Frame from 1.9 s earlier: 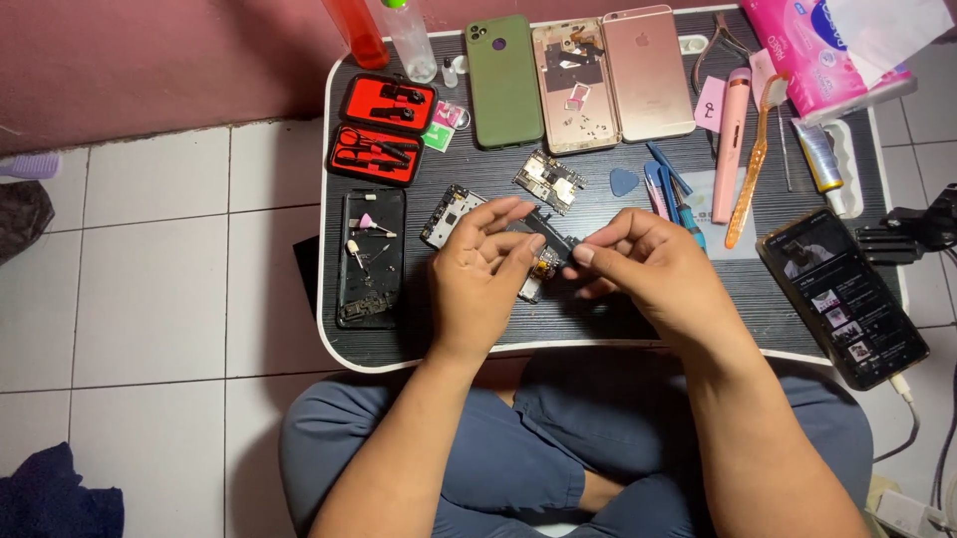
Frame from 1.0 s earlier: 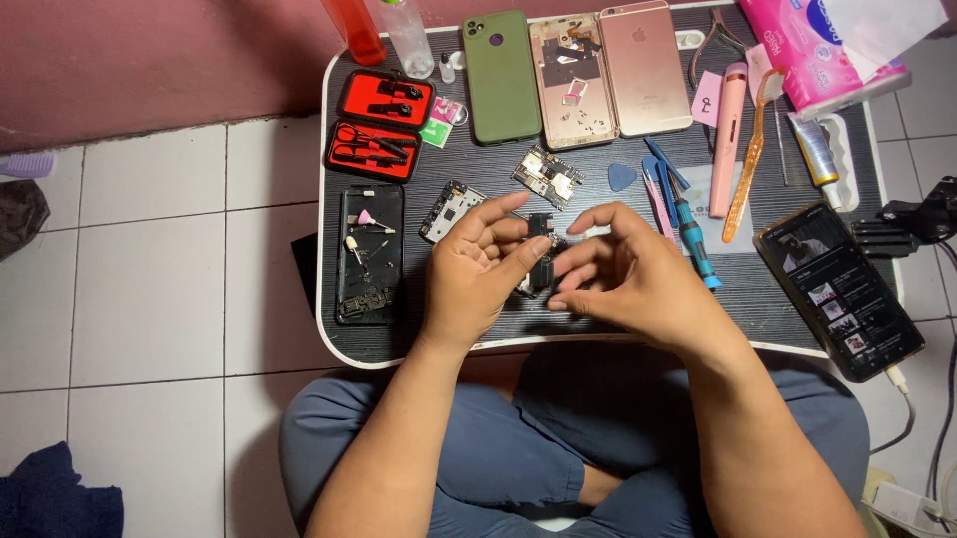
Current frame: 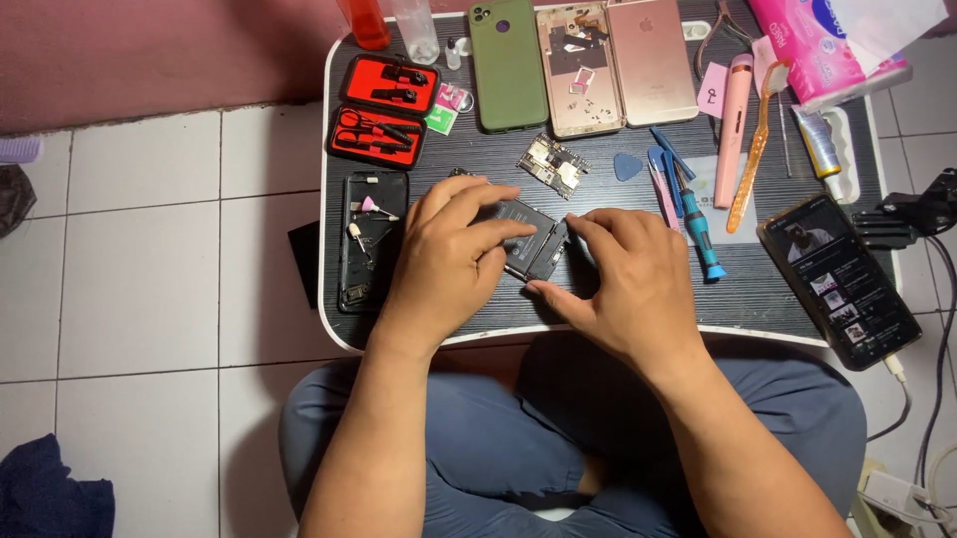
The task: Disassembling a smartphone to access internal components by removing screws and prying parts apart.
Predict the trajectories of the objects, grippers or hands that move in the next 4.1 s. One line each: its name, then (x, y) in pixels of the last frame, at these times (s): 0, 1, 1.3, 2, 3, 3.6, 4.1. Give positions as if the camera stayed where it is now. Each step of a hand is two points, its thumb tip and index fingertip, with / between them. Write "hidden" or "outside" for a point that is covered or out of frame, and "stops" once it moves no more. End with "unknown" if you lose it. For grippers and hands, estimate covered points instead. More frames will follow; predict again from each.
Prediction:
black plastic speaker cover: (547, 253) (542, 255) (542, 254) (542, 258) (560, 320) (564, 206) (551, 240)
opened smartphone with exposed battery: (505, 230) (501, 227) (500, 228) (500, 228) (505, 292) (548, 211) (533, 219)
left hand: (493, 241)/(530, 233) (500, 268)/(532, 267) (501, 277)/(535, 270) (511, 284)/(529, 274) (539, 327)/(556, 314) (546, 214)/(553, 196) (561, 251)/(554, 225)
right hand: (537, 280)/(571, 220) (533, 291)/(563, 219) (538, 283)/(559, 224) (531, 283)/(556, 229) (584, 329)/(577, 300) (588, 207)/(593, 197) (572, 227)/(568, 224)

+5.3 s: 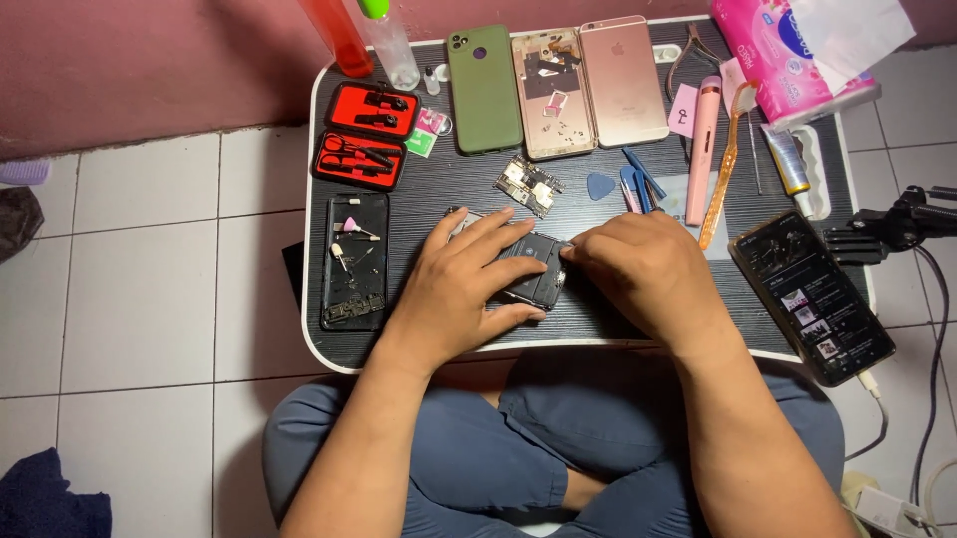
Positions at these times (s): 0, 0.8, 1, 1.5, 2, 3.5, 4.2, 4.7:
blue precision screwdriver: (649, 205) (649, 205) (674, 233) (693, 231) (789, 141) (718, 156) (734, 134) (742, 132)
left hand: (544, 312)/(541, 266) (551, 283)/(549, 245) (548, 279)/(554, 236) (546, 278)/(550, 233) (537, 223)/(531, 184) (542, 142)/(538, 124) (530, 138)/(521, 131) (521, 152)/(512, 151)
right hand: (577, 245)/(578, 255) (682, 243)/(714, 250) (672, 253)/(705, 273) (696, 268)/(717, 278) (778, 155)/(780, 141) (657, 177)/(686, 130) (659, 183)/(759, 117) (663, 176)/(771, 114)

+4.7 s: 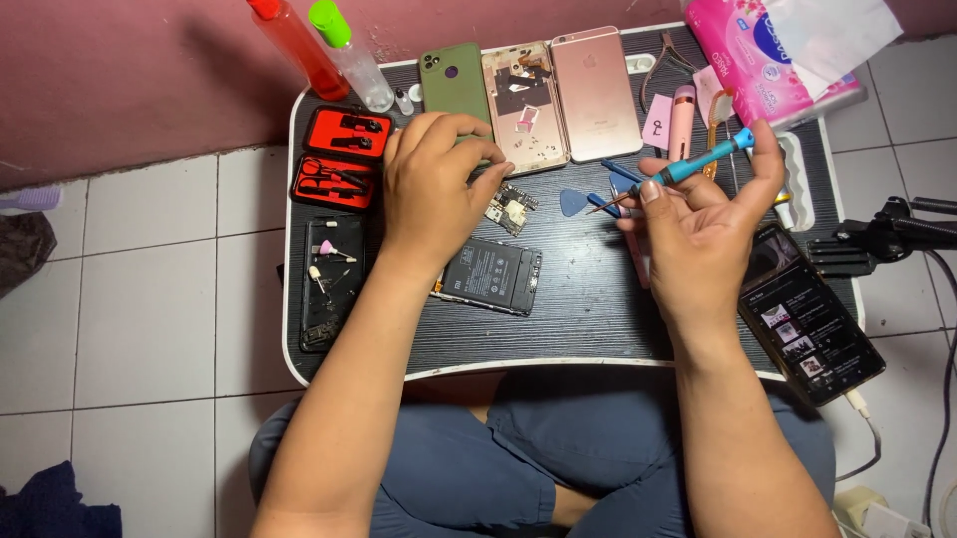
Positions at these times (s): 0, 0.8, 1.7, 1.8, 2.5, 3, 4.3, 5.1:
blue precision screwdriver: (674, 173) (642, 215) (617, 231) (617, 231) (608, 228) (612, 223) (721, 182) (656, 216)
left hand: (505, 168)/(496, 167) (519, 272)/(511, 267) (521, 271)/(509, 270) (521, 272)/(509, 272) (518, 269)/(514, 266) (518, 268)/(517, 261) (523, 148)/(526, 142) (518, 265)/(514, 264)
right hand: (650, 190)/(759, 125) (598, 236)/(728, 188) (570, 254)/(686, 200) (572, 253)/(685, 202) (566, 257)/(668, 199) (568, 252)/(671, 196) (673, 198)/(843, 166) (605, 237)/(757, 189)

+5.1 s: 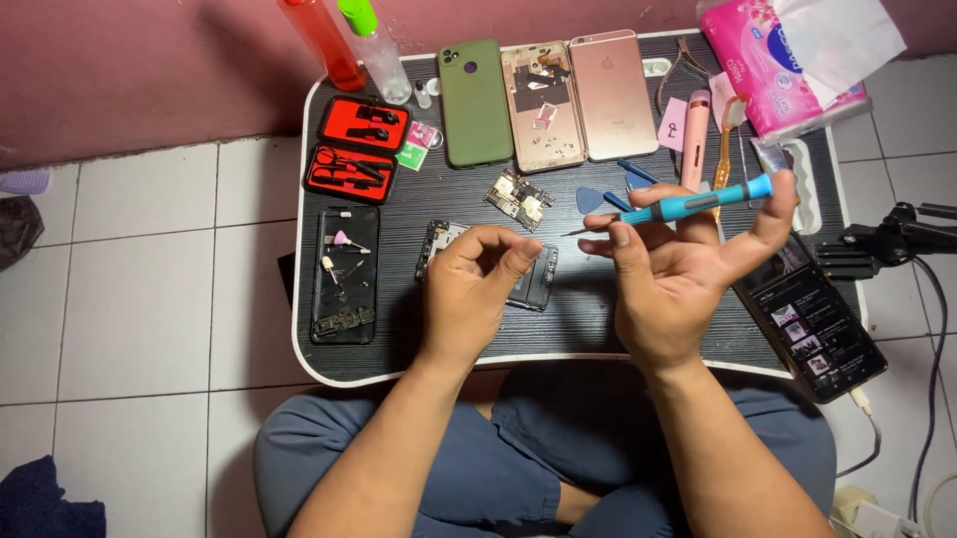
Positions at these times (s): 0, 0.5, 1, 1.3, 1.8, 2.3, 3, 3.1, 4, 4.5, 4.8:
blue precision screwdriver: (673, 208) (657, 220) (657, 223) (657, 221) (653, 220) (659, 210) (631, 206) (626, 209) (607, 211) (596, 219) (583, 214)
left hand: (534, 252)/(528, 251) (530, 243)/(555, 253) (533, 246)/(556, 256) (532, 244)/(555, 254) (539, 245)/(547, 257) (546, 255)/(546, 253) (536, 279)/(537, 247) (541, 280)/(545, 244) (543, 287)/(546, 248) stops
right hand: (620, 227)/(777, 183) (601, 242)/(762, 197) (598, 244)/(761, 200) (600, 241)/(762, 198) (599, 243)/(751, 198) (610, 231)/(758, 187) (598, 233)/(681, 178) (593, 236)/(671, 181) (582, 240)/(644, 182) (574, 248)/(623, 197) (585, 234)/(595, 175)

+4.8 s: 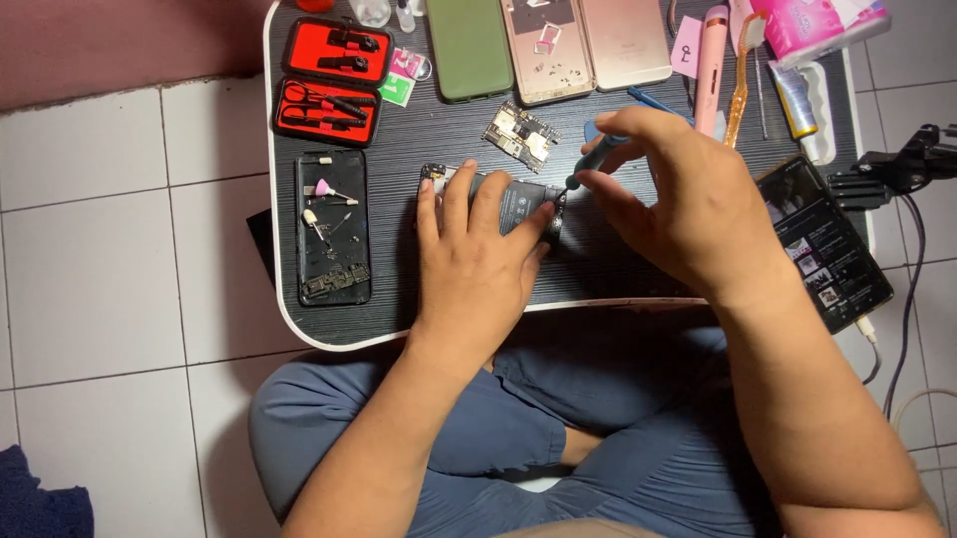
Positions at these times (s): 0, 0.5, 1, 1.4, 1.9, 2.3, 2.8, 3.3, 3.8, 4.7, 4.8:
blue precision screwdriver: (592, 161) (563, 176) (568, 178) (564, 175) (564, 176) (564, 180) (606, 160) (602, 172) (596, 173) (587, 174) (592, 165)
right hand: (592, 184)/(609, 114) (555, 169)/(601, 149) (580, 173)/(608, 165) (568, 171)/(623, 147) (584, 150)/(605, 150) (571, 169)/(605, 146) (607, 179)/(640, 118) (594, 192)/(621, 139) (543, 171)/(601, 148) (584, 194)/(598, 160) (582, 177)/(573, 138)

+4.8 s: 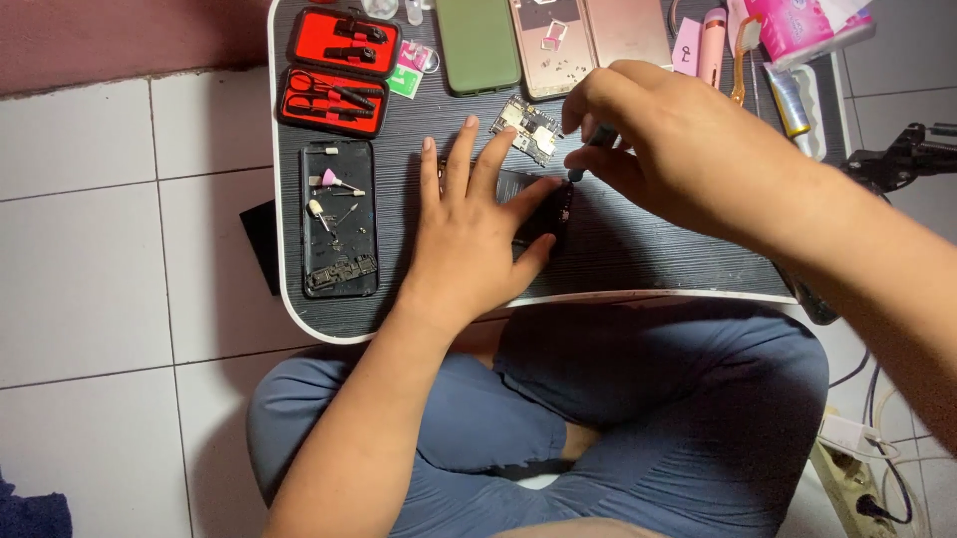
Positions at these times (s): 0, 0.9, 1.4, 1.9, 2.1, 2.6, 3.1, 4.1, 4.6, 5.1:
blue precision screwdriver: (597, 146) (637, 137) (634, 130) (636, 127) (641, 126) (625, 137) (621, 140) (594, 161) (570, 175) (573, 170)
left hand: (552, 236)/(552, 176) (546, 245)/(552, 179) (548, 228)/(552, 195) (542, 232)/(550, 195) (549, 238)/(554, 186) (553, 237)/(554, 184) (551, 238)/(553, 186) (550, 237)/(551, 186) stops
right hand: (587, 159)/(580, 120) (620, 164)/(691, 96) (626, 142)/(699, 76) (628, 138)/(702, 73) (633, 135)/(710, 71) (614, 155)/(683, 86) (607, 159)/(672, 91) (586, 169)/(616, 125) (585, 168)/(615, 151) (597, 142)/(615, 141)

